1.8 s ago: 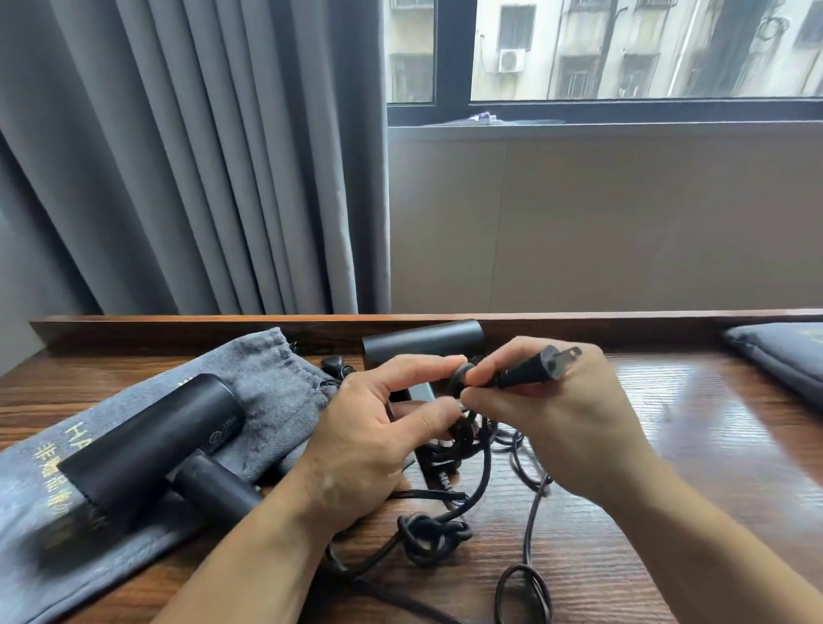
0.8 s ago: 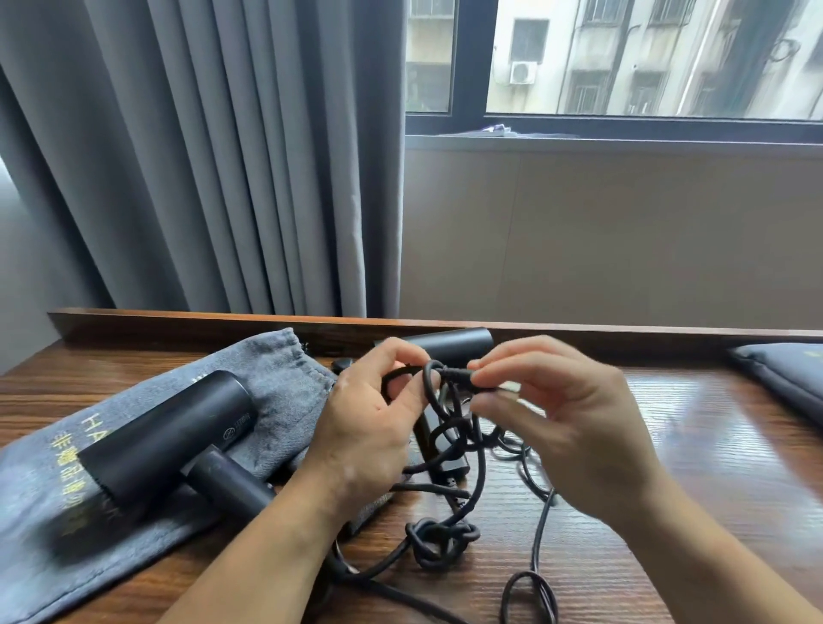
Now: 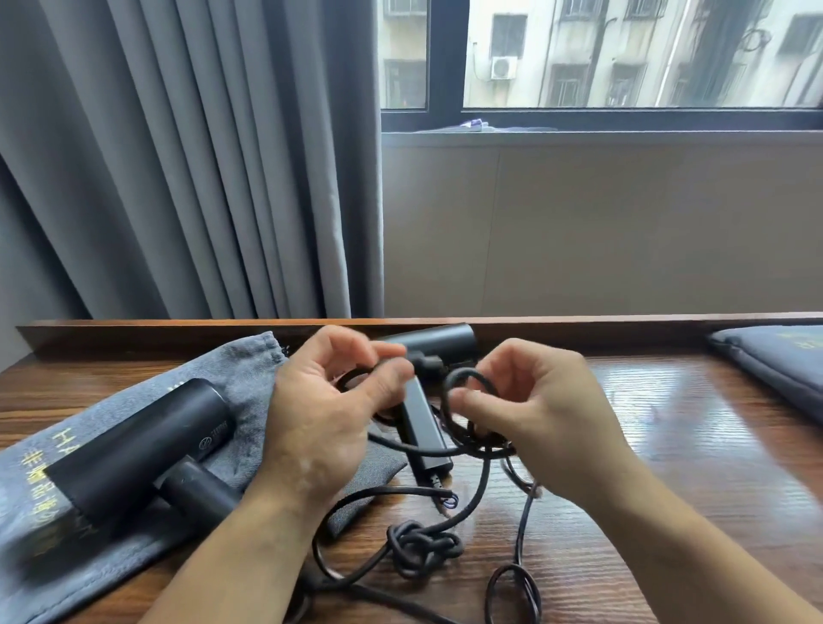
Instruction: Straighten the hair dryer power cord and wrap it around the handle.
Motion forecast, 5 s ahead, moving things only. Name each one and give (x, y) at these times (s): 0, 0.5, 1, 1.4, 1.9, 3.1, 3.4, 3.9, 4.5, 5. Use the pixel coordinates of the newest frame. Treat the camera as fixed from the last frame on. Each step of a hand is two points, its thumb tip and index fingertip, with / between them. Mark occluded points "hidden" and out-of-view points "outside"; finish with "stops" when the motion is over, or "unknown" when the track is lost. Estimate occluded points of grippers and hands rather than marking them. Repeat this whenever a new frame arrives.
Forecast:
black hair dryer power cord: (457, 431) (490, 395) (448, 391) (417, 385) (422, 396) (441, 413) (437, 408) (423, 420) (421, 417) (478, 408)
left hand: (410, 368)/(381, 363) (403, 354)/(424, 424) (452, 380)/(439, 352) (425, 354)/(404, 351) (391, 347)/(395, 337) (419, 378)/(434, 368) (417, 381)/(431, 362) (393, 349)/(438, 358) (395, 370)/(409, 345) (375, 381)/(414, 387)
right hand: (443, 394)/(471, 393) (529, 336)/(499, 317) (472, 362)/(456, 315) (414, 416)/(436, 375) (453, 359)/(451, 354) (460, 386)/(462, 386) (432, 403)/(465, 382) (438, 389)/(435, 384) (439, 385)/(454, 324) (531, 316)/(524, 329)

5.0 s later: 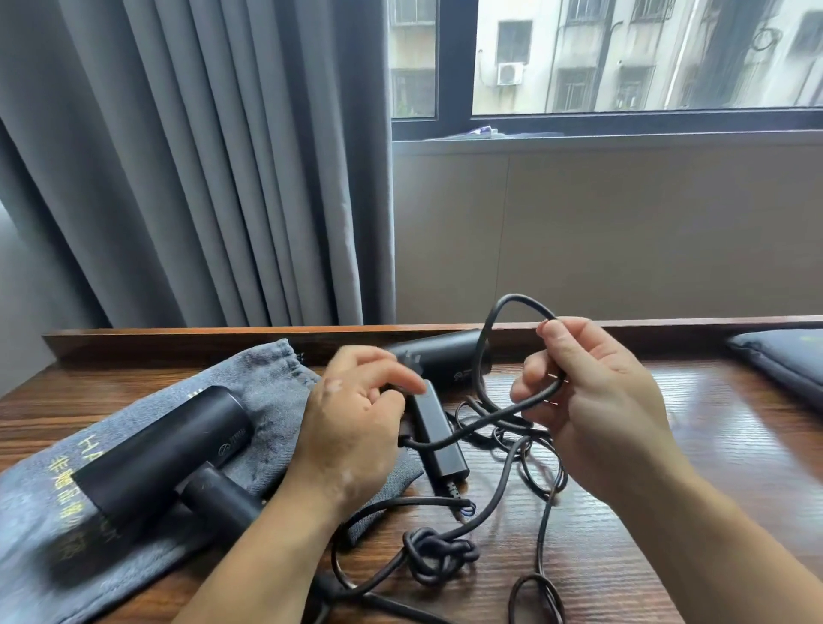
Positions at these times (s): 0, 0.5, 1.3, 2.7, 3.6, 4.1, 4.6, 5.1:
black hair dryer power cord: (495, 414) (497, 381) (567, 411) (438, 408) (437, 427) (438, 419) (452, 433) (445, 431)
black hair dryer: (174, 463) (174, 463) (174, 463) (166, 473) (143, 492) (148, 498) (137, 506) (142, 504)
left hand: (392, 387)/(431, 394) (493, 460)/(494, 367) (460, 496)/(461, 480) (447, 425)/(456, 408) (429, 466)/(436, 403) (440, 441)/(444, 388) (426, 438)/(469, 403) (443, 453)/(449, 396)
right hand: (547, 321)/(540, 335) (558, 314)/(547, 310) (638, 310)/(613, 311) (454, 404)/(450, 402) (480, 414)/(470, 413) (470, 423)/(483, 413) (484, 417)/(495, 435) (459, 429)/(466, 433)

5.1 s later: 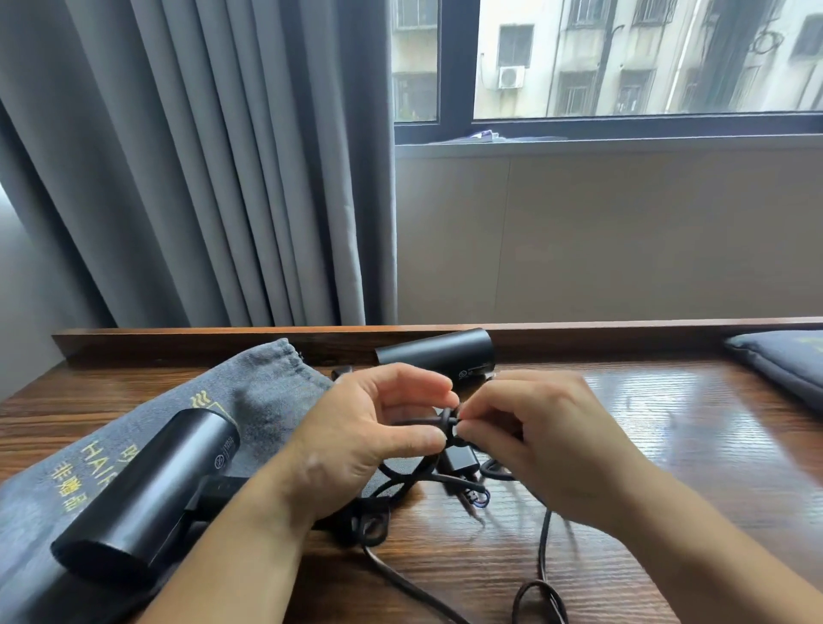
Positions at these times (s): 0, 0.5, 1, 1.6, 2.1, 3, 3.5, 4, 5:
black hair dryer power cord: (446, 427) (435, 437) (447, 449) (443, 434) (435, 411) (436, 409) (434, 435) (437, 414) (426, 400)
left hand: (445, 449)/(450, 393) (432, 407)/(424, 374) (441, 442)/(459, 415) (415, 401)/(431, 374) (351, 328)/(354, 341) (355, 328)/(357, 332) (422, 395)/(439, 379) (347, 322)/(339, 347) (408, 380)/(423, 387)
right hand: (460, 426)/(467, 429) (450, 426)/(453, 415) (452, 457)/(471, 441) (454, 425)/(468, 411) (457, 417)/(475, 406) (446, 388)/(458, 391) (438, 419)/(447, 414) (449, 409)/(456, 400) (515, 371)/(535, 385)

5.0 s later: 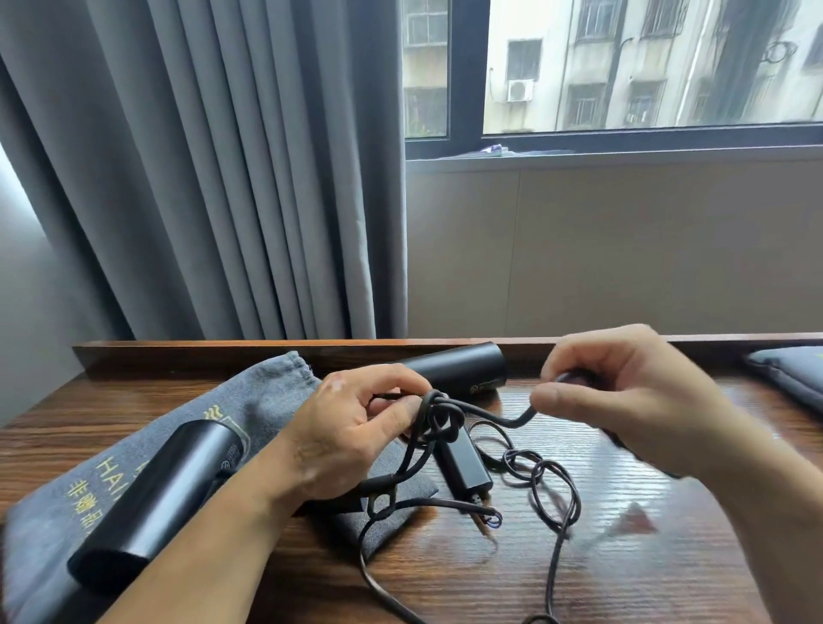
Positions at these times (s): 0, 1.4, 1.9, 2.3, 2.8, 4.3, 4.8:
black hair dryer power cord: (437, 418) (442, 414) (432, 405) (423, 402) (413, 403) (432, 412) (425, 414)
black hair dryer: (165, 504) (165, 504) (165, 504) (165, 504) (144, 519) (145, 518) (138, 518)
left hand: (419, 397)/(434, 404) (431, 402)/(440, 410) (428, 398)/(436, 393) (406, 390)/(396, 412) (370, 347)/(372, 342) (384, 373)/(369, 371) (400, 388)/(399, 400)
right hand: (528, 390)/(549, 404) (498, 393)/(484, 392) (497, 391)/(483, 372) (510, 390)/(511, 398) (460, 411)/(480, 422) (453, 406)/(456, 402) (467, 410)/(459, 403)

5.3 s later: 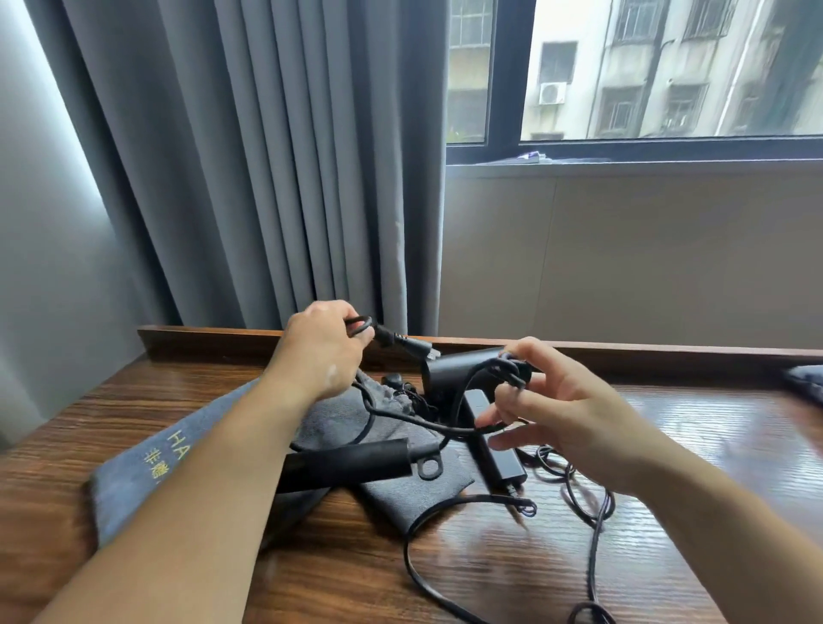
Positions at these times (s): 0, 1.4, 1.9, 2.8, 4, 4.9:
black hair dryer power cord: (450, 405) (444, 405) (449, 412) (432, 420) (454, 424) (453, 428)
black hair dryer: (276, 473) (216, 479) (234, 475) (233, 480) (219, 489) (239, 489)
left hand: (368, 323)/(360, 337) (461, 425)/(457, 381) (429, 392)/(444, 383) (399, 363)/(411, 384) (378, 352)/(399, 367) (420, 346)/(422, 373)
right hand: (493, 390)/(493, 378) (475, 402)/(469, 399) (469, 402)/(459, 387) (455, 413)/(473, 411) (472, 400)/(490, 400) (470, 387)/(481, 394)

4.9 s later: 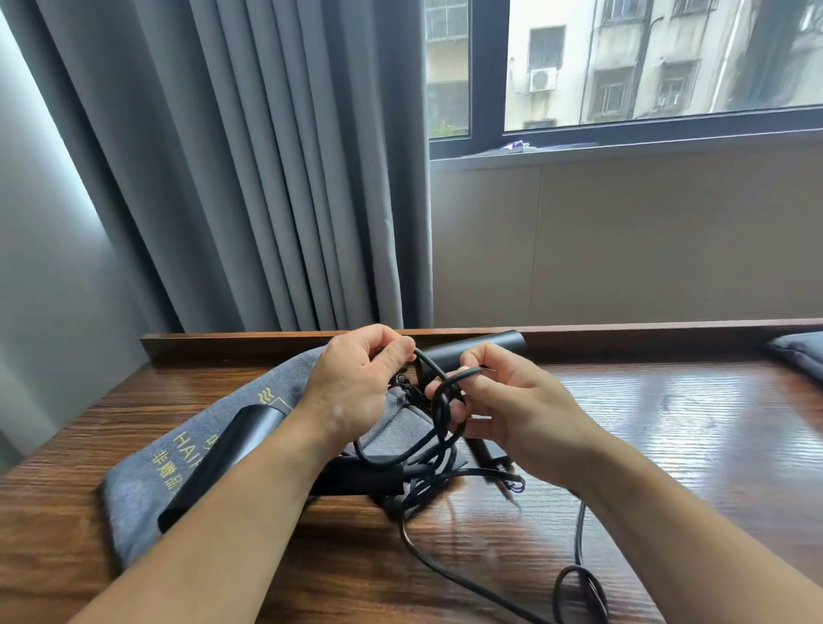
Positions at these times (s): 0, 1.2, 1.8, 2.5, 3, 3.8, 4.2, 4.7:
black hair dryer power cord: (441, 412) (447, 418) (460, 415) (450, 403) (443, 411) (439, 414) (438, 409) (431, 396)
black hair dryer: (229, 466) (227, 484) (178, 501) stops
left hand: (407, 337)/(410, 362) (406, 371)/(399, 385) (413, 379)/(413, 390) (397, 374)/(407, 378) (377, 379)/(396, 372) (379, 413)/(400, 397) (401, 352)/(409, 360) (341, 330)/(346, 355)
right hand: (454, 372)/(465, 378) (477, 409)/(479, 419) (524, 359)/(522, 362) (536, 337)/(531, 338) (504, 356)/(502, 371) (468, 387)/(459, 390) (461, 399)/(469, 392) (478, 378)/(505, 400)

